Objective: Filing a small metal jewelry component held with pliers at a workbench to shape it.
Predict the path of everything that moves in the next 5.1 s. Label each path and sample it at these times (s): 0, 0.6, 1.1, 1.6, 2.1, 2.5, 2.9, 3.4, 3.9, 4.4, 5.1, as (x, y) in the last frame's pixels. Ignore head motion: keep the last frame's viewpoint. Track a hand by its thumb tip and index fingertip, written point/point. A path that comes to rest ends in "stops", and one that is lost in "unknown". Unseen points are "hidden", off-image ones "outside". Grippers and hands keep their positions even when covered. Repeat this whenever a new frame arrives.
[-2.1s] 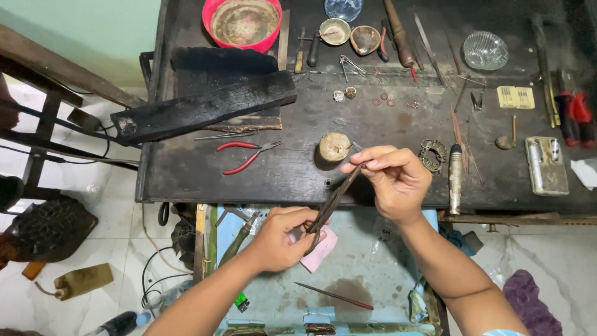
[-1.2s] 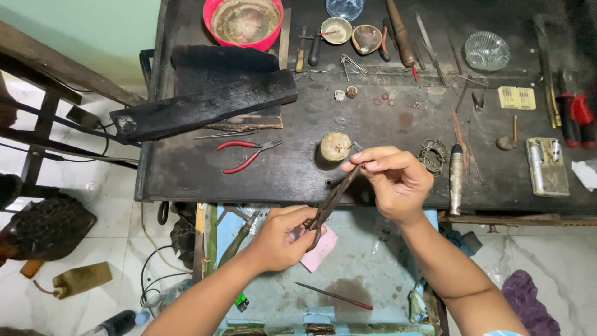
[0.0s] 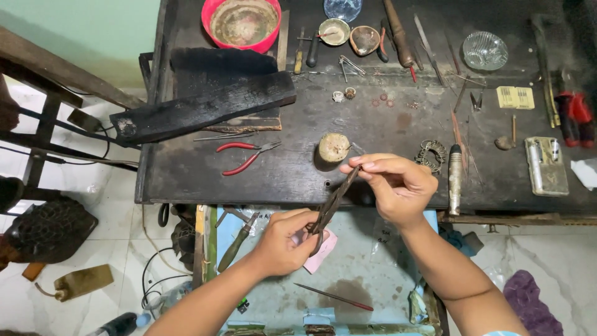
left hand: (322, 233)/(327, 226) (326, 232)/(327, 228) (321, 235)/(324, 228) (319, 230)/(320, 227) (317, 230)/(319, 228) (316, 229)/(323, 226) (317, 229)/(321, 223) (313, 227)/(310, 225) (313, 228)/(308, 226) (310, 229)/(306, 228) (310, 227)/(302, 228)
right hand: (358, 171)/(364, 172) (364, 167)/(370, 167) (359, 169)/(365, 167) (358, 170)/(364, 169) (356, 172)/(363, 170) (357, 170)/(364, 169) (360, 170)/(370, 169) (367, 174)/(388, 165) (364, 176)/(375, 172) (362, 175)/(369, 171) (363, 173)/(367, 169)

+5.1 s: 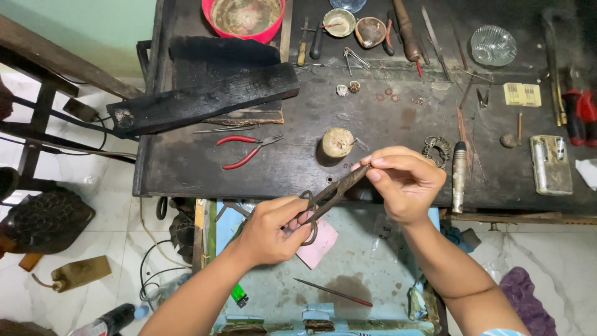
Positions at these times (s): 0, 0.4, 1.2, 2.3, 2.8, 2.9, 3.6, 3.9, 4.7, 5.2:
dark metal shears: (327, 196) (327, 196) (325, 196) (303, 176) (307, 178) (307, 177) (310, 178) (312, 178) stops
small copper wire coil: (369, 165) (369, 165) (368, 166) (377, 163) (376, 162) (375, 162) (374, 127) (364, 129) stops
left hand: (312, 223)/(304, 224) (312, 223)/(303, 227) (311, 220)/(308, 221) (300, 199)/(302, 193) (301, 202)/(304, 192) (301, 202)/(304, 192) (303, 203)/(304, 194) (305, 203)/(305, 197) stops
right hand: (368, 169)/(373, 166) (367, 169)/(373, 167) (365, 169)/(372, 167) (377, 166)/(391, 155) (377, 166)/(396, 152) (375, 165)/(396, 151) (374, 131)/(378, 125) (364, 135)/(365, 121) (368, 136)/(364, 115) (368, 136)/(366, 113)

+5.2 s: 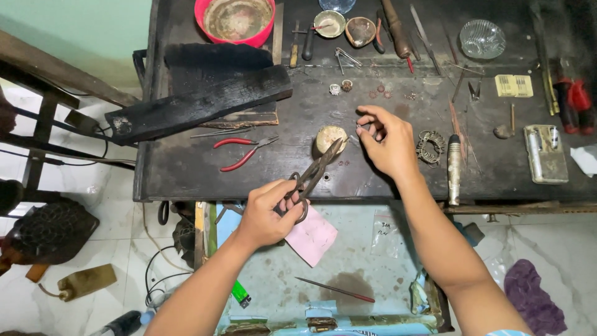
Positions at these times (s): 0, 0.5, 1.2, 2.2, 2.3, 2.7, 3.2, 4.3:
dark metal shears: (312, 175) (312, 174) (311, 174) (310, 174) (313, 179) (321, 188) (333, 204) (333, 204)
small copper wire coil: (359, 127) (362, 131) (362, 129) (368, 130) (371, 144) (383, 168) (385, 174) (374, 175)
left hand: (302, 202)/(300, 197) (302, 202)/(300, 196) (302, 202)/(299, 195) (302, 202)/(302, 195) (306, 206)/(306, 201) (314, 214)/(309, 211) (308, 229)/(308, 226) (306, 228)/(299, 232)
right hand: (362, 133)/(359, 111) (365, 135)/(360, 111) (365, 134)/(361, 112) (368, 134)/(370, 124) (367, 149)/(372, 142) (381, 174)/(391, 168) (387, 179)/(396, 174) (371, 179)/(381, 178)

